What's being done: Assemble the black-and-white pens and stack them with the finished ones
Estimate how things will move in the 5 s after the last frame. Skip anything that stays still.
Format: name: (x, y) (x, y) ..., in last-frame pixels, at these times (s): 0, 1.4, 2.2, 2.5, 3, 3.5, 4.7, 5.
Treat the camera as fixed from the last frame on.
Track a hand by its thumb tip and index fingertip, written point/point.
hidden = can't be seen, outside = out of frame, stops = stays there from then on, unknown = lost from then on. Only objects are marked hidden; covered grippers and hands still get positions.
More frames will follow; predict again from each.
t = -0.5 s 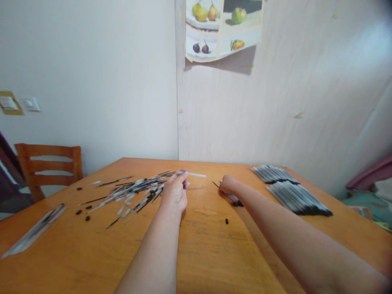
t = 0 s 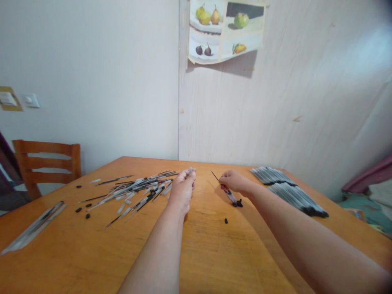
translucent pen barrel: (191, 171) (211, 191) (214, 193) (217, 194) (218, 197) (218, 198) (222, 199) (222, 199)
black ink refill: (219, 181) (220, 192) hidden hidden hidden hidden hidden hidden
small black pen cap: (226, 220) (226, 220) (230, 206) (232, 200) (233, 199) (230, 199) hidden hidden
left hand: (197, 173)/(196, 171) (214, 197)/(221, 197) (215, 198)/(222, 197) (216, 199)/(224, 199) (218, 201)/(225, 202) (218, 202)/(224, 203) (219, 204)/(224, 208) (220, 203)/(226, 208)
right hand: (222, 183)/(224, 189) (230, 173)/(232, 183) (231, 215)/(230, 214) (233, 203)/(233, 201) (234, 199)/(235, 198) (230, 202)/(232, 201) (228, 198)/(232, 209) (229, 198)/(232, 209)

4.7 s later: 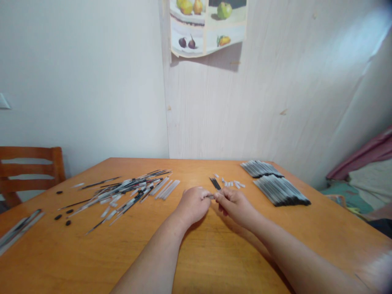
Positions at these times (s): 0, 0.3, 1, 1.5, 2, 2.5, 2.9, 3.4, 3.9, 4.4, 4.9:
translucent pen barrel: (209, 196) (209, 195) (210, 196) (217, 193) (218, 194) (218, 194) (204, 181) (200, 178) (195, 182) (198, 183) (200, 183)
small black pen cap: hidden hidden hidden hidden hidden hidden (208, 173) (203, 170) (180, 170) (184, 170) (185, 172)
left hand: (207, 201)/(213, 205) (208, 200)/(214, 204) (208, 200)/(213, 205) (215, 198)/(214, 206) (216, 199)/(215, 205) (216, 199)/(214, 202) (204, 187)/(204, 188) (203, 183)/(202, 184) (196, 177)/(194, 180) (200, 179)/(197, 181) (202, 180)/(199, 183)
right hand: (215, 194)/(219, 205) (215, 194)/(219, 205) (216, 193)/(221, 207) (224, 189)/(227, 199) (226, 185)/(230, 197) (227, 183)/(229, 196) (244, 185)/(242, 184) (241, 190)/(243, 193) (217, 198)/(219, 205) (215, 196)/(217, 202) (213, 194)/(216, 199)

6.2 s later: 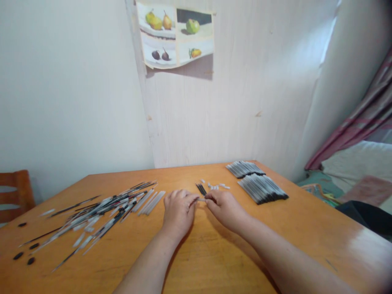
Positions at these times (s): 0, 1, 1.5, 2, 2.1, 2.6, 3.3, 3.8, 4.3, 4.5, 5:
translucent pen barrel: hidden hidden hidden hidden hidden (160, 196) (164, 196) (165, 196) (169, 191) (169, 195) (176, 192)
black ink refill: hidden hidden hidden hidden hidden hidden hidden hidden (202, 186) (204, 184) (190, 182)
left hand: (196, 202)/(201, 199) (189, 200)/(190, 193) (183, 197)/(184, 192) (167, 192)/(167, 189) (161, 192)/(161, 191) (151, 207)/(153, 205) (157, 206)/(157, 208) (164, 193)/(164, 194) (166, 185)/(167, 186) (166, 184)/(168, 189) (176, 198)/(182, 192)
right hand: (208, 200)/(205, 204) (240, 177)/(240, 178) (234, 177)/(237, 176) unknown

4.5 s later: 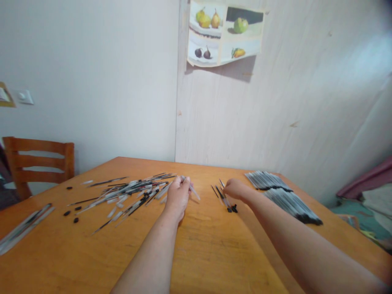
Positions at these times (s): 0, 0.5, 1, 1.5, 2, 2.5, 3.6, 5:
translucent pen barrel: (192, 189) (197, 188) (199, 191) (204, 196) (207, 196) (209, 196) (214, 205) (214, 205)
black ink refill: (224, 186) (214, 182) (214, 186) (217, 192) (212, 195) hidden hidden hidden
small black pen cap: hidden hidden hidden hidden hidden (234, 205) (224, 203) (222, 205)
left hand: (192, 178)/(192, 183) (197, 194)/(203, 190) (200, 197)/(207, 195) (206, 202)/(212, 203) (208, 203)/(215, 200) (210, 203)/(215, 201) (214, 210)/(221, 212) (214, 212)/(220, 216)
right hand: (226, 192)/(227, 194) (221, 181)/(219, 183) (222, 184)/(220, 186) (227, 191)/(223, 193) (233, 187)/(230, 188) (241, 208)/(234, 208) (224, 206)/(223, 207) (226, 209)/(223, 207)

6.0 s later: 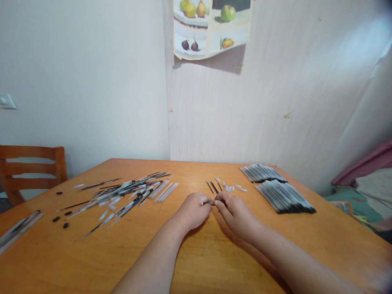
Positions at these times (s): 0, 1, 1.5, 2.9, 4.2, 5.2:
translucent pen barrel: (209, 202) (214, 202) (214, 199) (215, 201) (215, 201) (206, 186)
small black pen cap: hidden (220, 199) (220, 197) hidden hidden (209, 179)
left hand: (211, 207)/(214, 214) (218, 203)/(217, 214) (217, 202)/(217, 212) (220, 207)/(223, 213) (219, 207)/(216, 215) (207, 192)/(207, 194)
right hand: (217, 203)/(217, 207) (223, 195)/(224, 209) (220, 202)/(218, 202) (222, 197)/(226, 211) (224, 194)/(230, 206) (241, 191)/(236, 188)

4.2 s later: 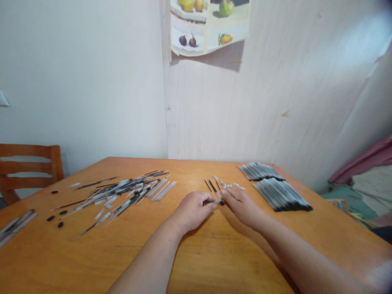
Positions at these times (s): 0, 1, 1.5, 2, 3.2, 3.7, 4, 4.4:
translucent pen barrel: (213, 199) (204, 184) (202, 183) (197, 191) (197, 184) stops
small black pen cap: hidden (207, 177) (205, 176) (196, 171) (183, 173) (186, 175) (186, 176) (186, 172)
left hand: (216, 205)/(213, 213) (205, 190)/(205, 192) (204, 188)/(204, 192) (201, 185)/(200, 187) (199, 180)/(197, 183) (202, 183)/(200, 185) stops
right hand: (222, 192)/(228, 204) (239, 190)/(234, 186) (239, 189)/(238, 191) (244, 199)/(244, 199) (218, 201)/(218, 204) (217, 200)/(218, 203) (218, 199)/(220, 203) (216, 199)/(215, 202)

